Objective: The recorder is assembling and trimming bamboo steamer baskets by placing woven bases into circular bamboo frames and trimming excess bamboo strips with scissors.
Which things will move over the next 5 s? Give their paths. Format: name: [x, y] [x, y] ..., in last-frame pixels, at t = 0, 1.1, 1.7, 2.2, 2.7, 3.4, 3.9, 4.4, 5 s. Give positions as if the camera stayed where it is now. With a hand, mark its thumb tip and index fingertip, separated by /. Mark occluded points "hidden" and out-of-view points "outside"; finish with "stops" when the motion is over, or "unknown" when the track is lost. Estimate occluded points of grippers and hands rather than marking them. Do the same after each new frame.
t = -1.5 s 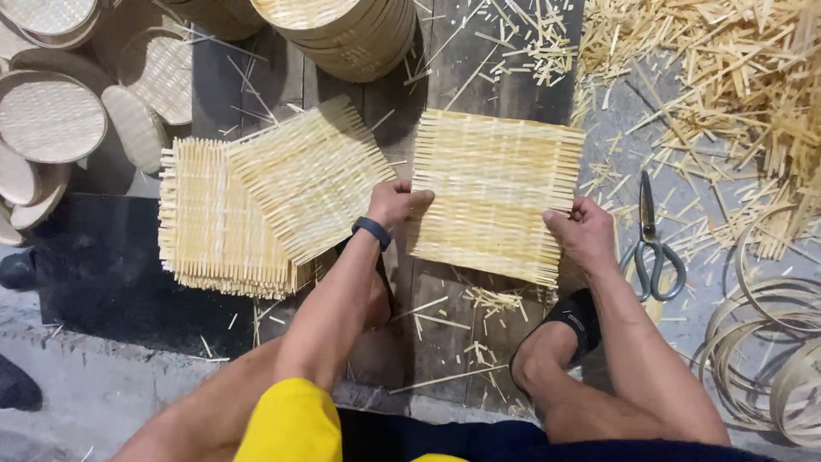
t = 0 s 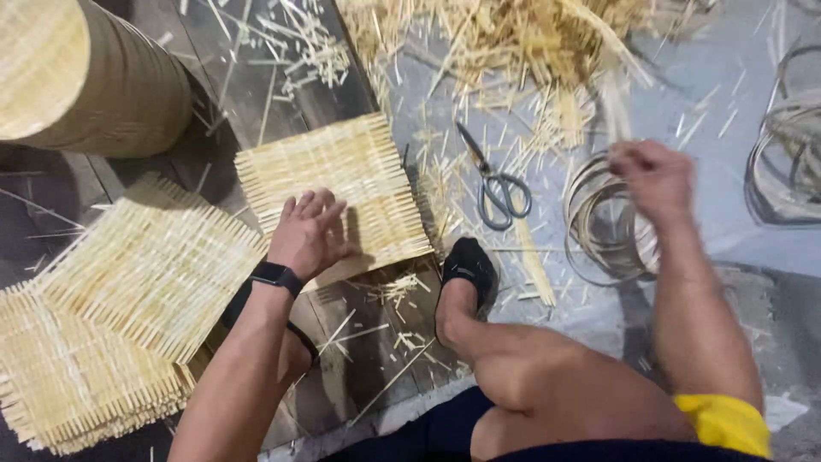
woven bamboo mat: [333, 199] [317, 223] [317, 223] [317, 223] [317, 223] [317, 223] [327, 206] [316, 245] [304, 213]
bamboo hoop: [618, 135] [403, 222] [357, 206] [342, 216] [345, 212] [344, 204] [349, 215] [345, 244] [323, 197]
left hand: [352, 246]/[341, 202] [292, 198]/[307, 241] [250, 192]/[267, 212] [278, 225]/[274, 227] [288, 232]/[282, 224] [290, 232]/[281, 226] [306, 164]/[308, 155] [304, 176]/[311, 180] [317, 181]/[300, 170]
right hand: [618, 153]/[616, 150] [428, 120]/[443, 159] [420, 130]/[426, 159] [392, 185]/[394, 178] [393, 183]/[397, 174] [397, 184]/[403, 179] [340, 290]/[320, 247] [325, 181]/[320, 174] [473, 131]/[482, 128]

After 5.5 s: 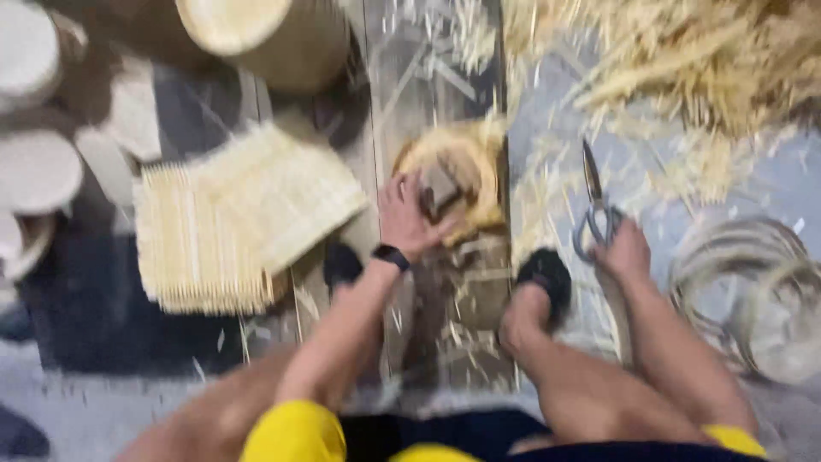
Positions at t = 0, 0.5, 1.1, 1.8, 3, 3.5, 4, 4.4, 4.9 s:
woven bamboo mat: [452, 180] [477, 187] [456, 212] [474, 209] [482, 197] [485, 213] [477, 192] [480, 211] [472, 203]
bamboo hoop: [449, 180] [469, 189] [454, 214] [470, 212] [477, 203] [480, 219] [472, 199] [475, 218] [466, 211]
large metal scissors: [597, 205] [625, 213] [516, 225] [559, 215] [557, 190] [548, 200] [534, 181] [540, 192] [533, 192]
round wooden mold with handle: [445, 182] [468, 193] [458, 213] [475, 211] [481, 204] [484, 221] [475, 201] [478, 217] [470, 212]
left hand: [459, 213]/[423, 173] [486, 220]/[482, 177] [466, 242]/[455, 178] [491, 236]/[467, 177] [476, 245]/[480, 175] [466, 238]/[498, 189] [489, 231]/[449, 175] [477, 249]/[464, 181] [476, 251]/[475, 184]
right hand: [591, 245]/[618, 222] [586, 239]/[605, 243] [505, 241]/[520, 249] [573, 233]/[586, 222] [564, 214]/[582, 200] [556, 210]/[575, 191] [542, 211]/[565, 187] [552, 211]/[572, 188] [553, 207]/[565, 193]

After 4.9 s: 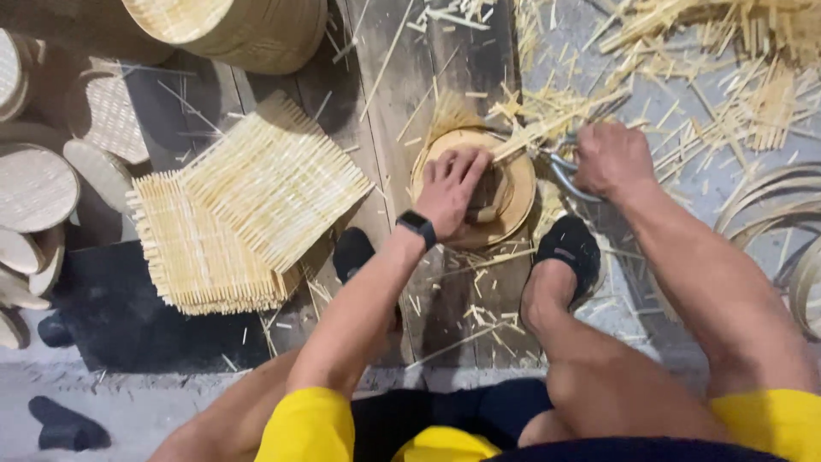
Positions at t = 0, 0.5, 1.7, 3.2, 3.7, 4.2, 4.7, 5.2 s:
woven bamboo mat: [473, 186] [469, 186] [470, 191] [497, 197] [493, 187] [495, 177] [477, 195] [453, 202]
bamboo hoop: [473, 186] [469, 186] [470, 191] [497, 197] [493, 187] [495, 177] [477, 195] [453, 202]
large metal scissors: [552, 154] [562, 159] [550, 147] [609, 131] stops
round wooden mold with handle: [477, 187] [472, 184] [472, 193] [495, 198] [492, 183] [514, 178] [492, 191] [648, 170]
left hand: [489, 229]/[481, 156] [480, 222]/[473, 152] [453, 224]/[499, 187] [441, 190]/[440, 189] [457, 220]/[465, 215] [462, 206]/[458, 189] [421, 176]/[437, 192] [395, 168]/[401, 173]
right hand: [577, 168]/[590, 150] [580, 172]/[589, 154] [578, 166]/[590, 150] [553, 211]/[560, 197] [530, 225]/[525, 228] [507, 216]/[554, 157] [478, 207]/[508, 183] [642, 178]/[671, 180]

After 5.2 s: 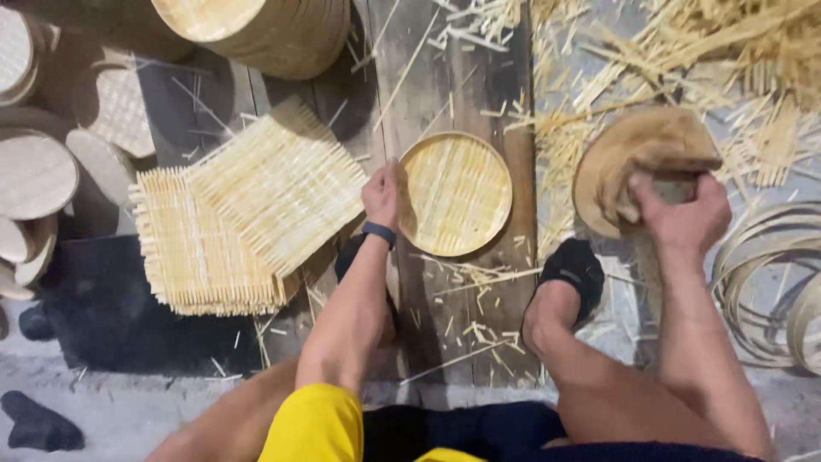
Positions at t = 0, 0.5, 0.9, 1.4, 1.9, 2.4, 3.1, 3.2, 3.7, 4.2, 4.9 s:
woven bamboo mat: [453, 194] [483, 137] outside outside outside stops
bamboo hoop: [453, 194] [483, 137] outside outside outside stops
round wooden mold with handle: [648, 169] [656, 173] [657, 169] [653, 169] [493, 132] [404, 139] hidden hidden hidden hidden hidden
woven bamboo mat: [277, 187] [277, 187] [277, 187] [277, 187] [277, 187] [269, 168] [465, 149] [467, 143] [451, 162] [467, 153] [481, 149]
left hand: [394, 159]/[399, 165] [459, 211]/[474, 185] outside [232, 11]/outside [425, 140]/[438, 139] [326, 195]/[307, 170] [449, 213]/[466, 196] [468, 224]/[483, 205] [399, 167]/[394, 165] [404, 169]/[379, 157] [357, 146]/[340, 138]
right hand: [642, 178]/[669, 181] [636, 188]/[684, 179] [637, 183]/[690, 174] [633, 180]/[690, 166] [566, 138]/[539, 142] [491, 128]/[488, 127] [558, 126]/[541, 130] [566, 126]/[549, 138] [513, 162]/[520, 154] [626, 163]/[640, 152] [803, 266]/[798, 255]

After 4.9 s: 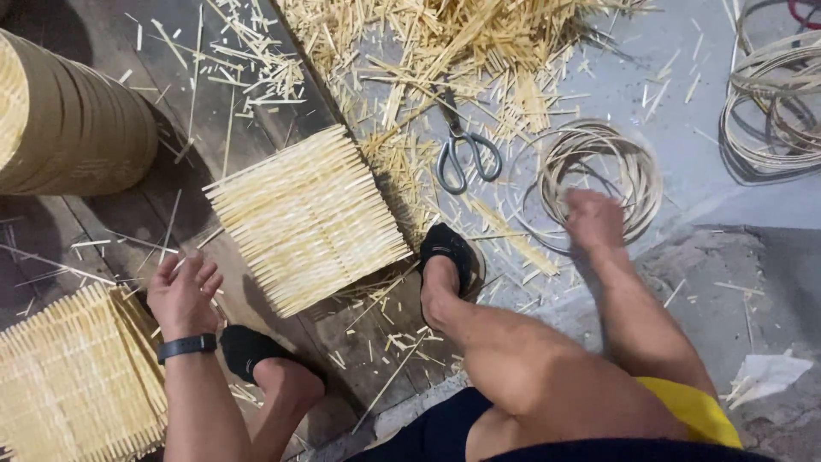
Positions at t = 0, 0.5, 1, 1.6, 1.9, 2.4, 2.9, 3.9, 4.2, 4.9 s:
bamboo hoop: hidden [611, 150] [608, 172] [534, 121] [369, 211] [372, 300] [307, 222] [318, 214] [322, 213] [330, 215]
left hand: [195, 257]/[175, 257] [218, 232]/[182, 223] [230, 238]/[203, 230] [286, 209]/[274, 195] [265, 185]/[299, 174] [241, 189]/[291, 228] [213, 201]/[262, 206] [253, 233]/[248, 228] [267, 241]/[259, 234] [275, 238]/[268, 236]
right hand: [569, 208]/[564, 203] [585, 183]/[586, 167] [574, 163]/[606, 140] [567, 138]/[563, 130] [438, 302]/[423, 286] [298, 240]/[297, 228] [288, 174]/[301, 155] [364, 181]/[368, 177] [366, 180]/[370, 171] [372, 179]/[378, 175]

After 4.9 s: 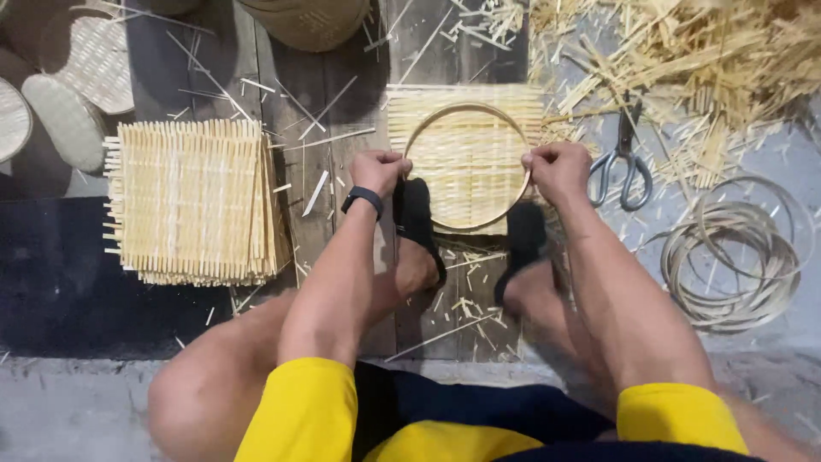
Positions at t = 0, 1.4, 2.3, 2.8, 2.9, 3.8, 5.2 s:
large metal scissors: [625, 153] [625, 153] [582, 184] [557, 220] [539, 211] [528, 182] [535, 193]
round wooden mold with handle: hidden hidden [461, 170] [471, 175] [467, 182] [483, 196] [468, 201]
woven bamboo mat: [464, 158] [461, 185] [461, 170] [471, 178] [470, 186] [480, 198] [465, 200]
bamboo hoop: [467, 167] [462, 185] [458, 170] [467, 177] [466, 185] [480, 195] [466, 199]
left hand: [406, 160]/[398, 155] [451, 114]/[441, 125] [479, 204]/[445, 135] [487, 220]/[485, 149] [498, 219]/[476, 146] [484, 230]/[500, 162] [475, 232]/[501, 198]
right hand: [528, 154]/[533, 154] [502, 111]/[505, 122] [566, 221]/[592, 208] [552, 235]/[571, 228] [547, 230]/[566, 210] [544, 201]/[565, 191] [549, 205]/[561, 192]

